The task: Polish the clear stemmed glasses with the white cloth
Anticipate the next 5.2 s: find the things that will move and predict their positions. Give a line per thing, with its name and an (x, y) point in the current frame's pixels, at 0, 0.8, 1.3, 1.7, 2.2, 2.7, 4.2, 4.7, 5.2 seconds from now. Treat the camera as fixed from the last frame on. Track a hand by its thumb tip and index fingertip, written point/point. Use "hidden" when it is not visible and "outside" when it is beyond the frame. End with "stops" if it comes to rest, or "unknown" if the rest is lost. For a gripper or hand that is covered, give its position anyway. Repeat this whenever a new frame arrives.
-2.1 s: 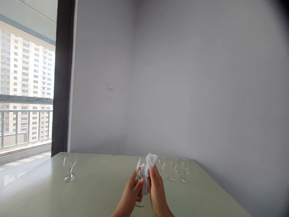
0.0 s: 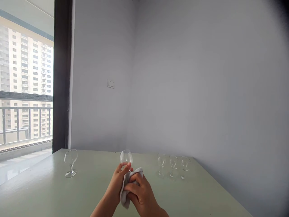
white cloth: (130, 184) (136, 186) (127, 202) (127, 202) (127, 202) (127, 202) (124, 200) (126, 198) (144, 192)
clear stemmed glass: (126, 163) (124, 166) (120, 163) (149, 172) (199, 172) (196, 169) stops
clear stemmed glass: (71, 163) (71, 163) (71, 163) (71, 163) (71, 163) (71, 163) hidden (110, 159) (134, 165)
left hand: (131, 161)/(130, 165) (134, 167)/(127, 161) (127, 164)/(123, 162) (143, 179)/(138, 168) (141, 191)/(143, 194) (141, 189)/(142, 195) unknown
right hand: (129, 192)/(121, 191) (142, 168)/(133, 176) (133, 186)/(133, 184) (145, 181)/(142, 184) (195, 181)/(194, 185) (191, 176)/(193, 178) (127, 213)/(128, 195) (127, 216)/(132, 207) unknown

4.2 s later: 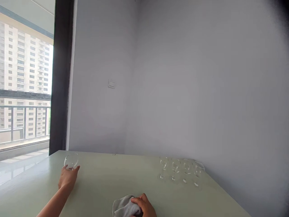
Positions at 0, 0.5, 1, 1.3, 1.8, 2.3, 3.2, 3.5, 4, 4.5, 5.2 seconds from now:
white cloth: (126, 207) (128, 205) (148, 198) (165, 193) (151, 189) (152, 189) (166, 189) (168, 188) (163, 195) (170, 198) (157, 178)
clear stemmed glass: hidden (113, 163) (139, 170) (144, 178) (144, 181) (150, 185) (161, 185) (163, 183) (159, 191) (160, 204) (151, 196)
right hand: outside/(130, 200) outside/(134, 214) unknown

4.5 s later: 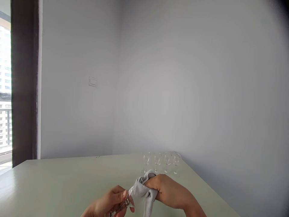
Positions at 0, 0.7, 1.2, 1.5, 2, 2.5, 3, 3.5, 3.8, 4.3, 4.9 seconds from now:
white cloth: (144, 189) (133, 173) (141, 184) (139, 167) (139, 166) (133, 186) (131, 198) (137, 194) (122, 183) (128, 195) (125, 205)
clear stemmed glass: (131, 197) (128, 191) (144, 192) (141, 180) (131, 173) (121, 166) (130, 172) (117, 171) (112, 168) (108, 168) (116, 176)
left hand: (128, 187)/(134, 211) (133, 187)/(127, 198) (142, 198)/(138, 205) (138, 186)/(139, 189) (131, 177)/(130, 183) (122, 169)/(126, 176) (130, 175)/(131, 173) (123, 169)/(119, 166) (119, 168)/(118, 171) (119, 168)/(117, 169) (120, 177)/(116, 173)
right hand: (155, 197)/(151, 204) (133, 196)/(129, 189) (145, 169)/(141, 180) (149, 157)/(145, 162) (136, 177)/(135, 168) (137, 169)/(132, 177) (124, 192)/(127, 195) (133, 185)/(131, 190) (120, 199)/(112, 192) (133, 175)/(128, 175) (125, 181)/(121, 184)

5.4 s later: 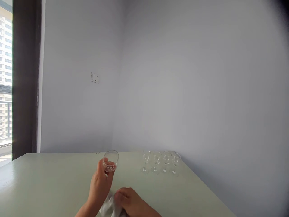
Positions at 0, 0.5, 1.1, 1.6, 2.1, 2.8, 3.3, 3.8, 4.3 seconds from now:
white cloth: (111, 207) (101, 209) (101, 209) (101, 209) (101, 209) outside outside outside (140, 210)
clear stemmed glass: (110, 163) (125, 173) (189, 171) (185, 166) stops
left hand: (113, 166)/(109, 163) (131, 180)/(126, 173) (126, 183)/(125, 183) (126, 185)/(126, 184) (126, 186)/(126, 184) (121, 177)/(119, 174) outside/(133, 208) (133, 185)/(127, 197) (134, 183)/(131, 198)
right hand: (116, 192)/(115, 200) (125, 185)/(124, 191) (184, 178)/(183, 183) (181, 172)/(183, 172) (181, 177)/(180, 179) outside outside (170, 195)/(175, 213) outside

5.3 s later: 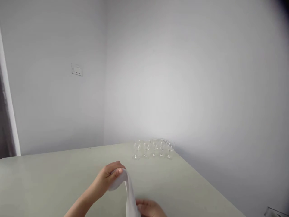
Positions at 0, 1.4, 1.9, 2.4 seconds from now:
white cloth: (127, 190) (127, 185) (120, 189) (123, 152)
left hand: (123, 168)/(124, 178) (99, 182)/(105, 187) (88, 189)/(94, 187) (78, 186)/(82, 182)
right hand: (141, 197)/(141, 198) (148, 196)/(148, 197) (122, 214)/(112, 207) (114, 156)/(117, 152)

